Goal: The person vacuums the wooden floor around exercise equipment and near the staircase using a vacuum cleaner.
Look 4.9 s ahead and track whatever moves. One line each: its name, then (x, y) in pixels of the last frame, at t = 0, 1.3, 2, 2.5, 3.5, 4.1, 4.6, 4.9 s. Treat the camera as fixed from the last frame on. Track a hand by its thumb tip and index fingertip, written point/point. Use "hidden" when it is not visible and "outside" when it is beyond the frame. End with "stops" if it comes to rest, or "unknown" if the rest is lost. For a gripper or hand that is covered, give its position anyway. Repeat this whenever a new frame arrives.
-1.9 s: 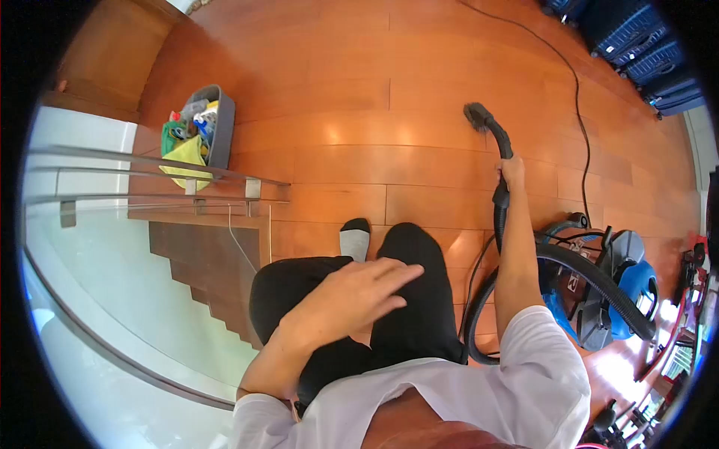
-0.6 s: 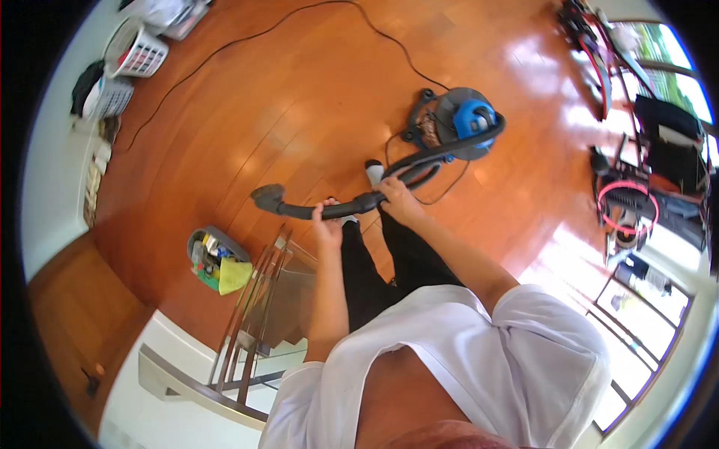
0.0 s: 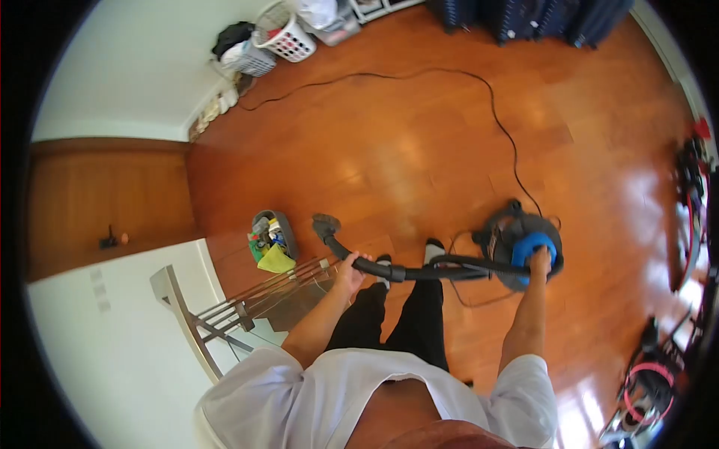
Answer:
blue and black vacuum canister: (524, 247) (463, 185) (387, 107) (363, 86) stops
black vacuum hose with brush nozzle: (357, 263) (308, 185) (271, 151) (251, 99) (235, 80) (214, 83) (225, 68) (246, 47)
left hand: (356, 252)/(357, 253) (312, 179)/(316, 182) (275, 145)/(280, 146) (255, 93)/(259, 95) (238, 74)/(242, 76) (211, 77)/(214, 80) (227, 67)/(231, 69) (238, 52)/(244, 48)
right hand: (536, 254)/(541, 248) (470, 186)/(477, 180) (374, 90)/(376, 80) (345, 67)/(348, 60) (238, 81)/(249, 74) (218, 90)/(222, 81) (224, 83)/(235, 73) (237, 76)/(250, 65)

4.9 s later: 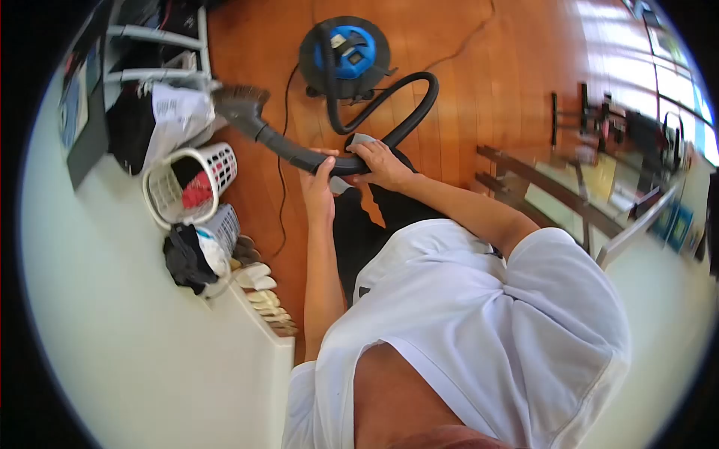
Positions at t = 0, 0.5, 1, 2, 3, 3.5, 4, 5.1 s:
black vacuum hose with brush nozzle: (306, 158) (429, 161) (444, 233) (445, 220) (462, 235) (462, 222) (483, 211) (470, 176)
left hand: (332, 160)/(320, 152) (422, 198)/(425, 185) (421, 247)/(428, 225) (428, 232)/(429, 220) (450, 239)/(458, 232) (445, 234)/(451, 217) (469, 230)/(471, 212) (462, 184)/(462, 177)
right hand: (357, 181)/(349, 150) (398, 226)/(417, 195) (436, 264)/(434, 251) (564, 406)/(577, 409) (396, 326)/(400, 324) (471, 261)/(477, 253) (493, 202)/(497, 204) (478, 170)/(482, 173)

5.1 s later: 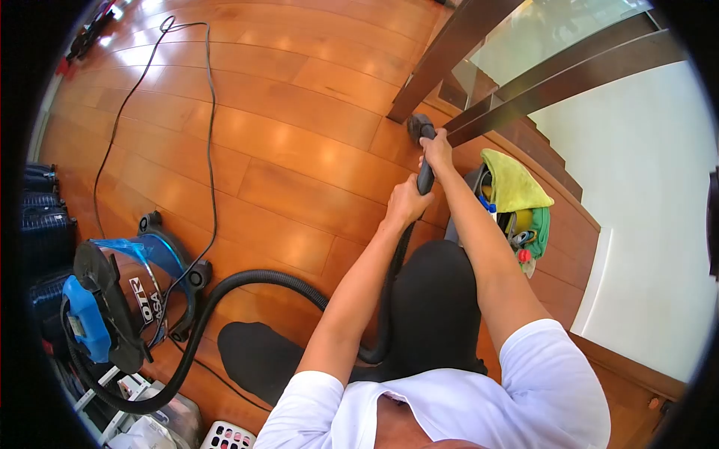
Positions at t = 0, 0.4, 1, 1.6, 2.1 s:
black vacuum hose with brush nozzle: (427, 166) (431, 154) (439, 157) (436, 165) (431, 196)
left hand: (431, 196)/(417, 185) (436, 182)/(423, 170) (439, 185)/(427, 171) (428, 192)/(420, 176) (425, 232)/(419, 210)
right hand: (422, 139)/(434, 132) (429, 125)/(438, 118) (442, 132)/(452, 126) (441, 140)/(452, 136) (431, 173)/(444, 163)

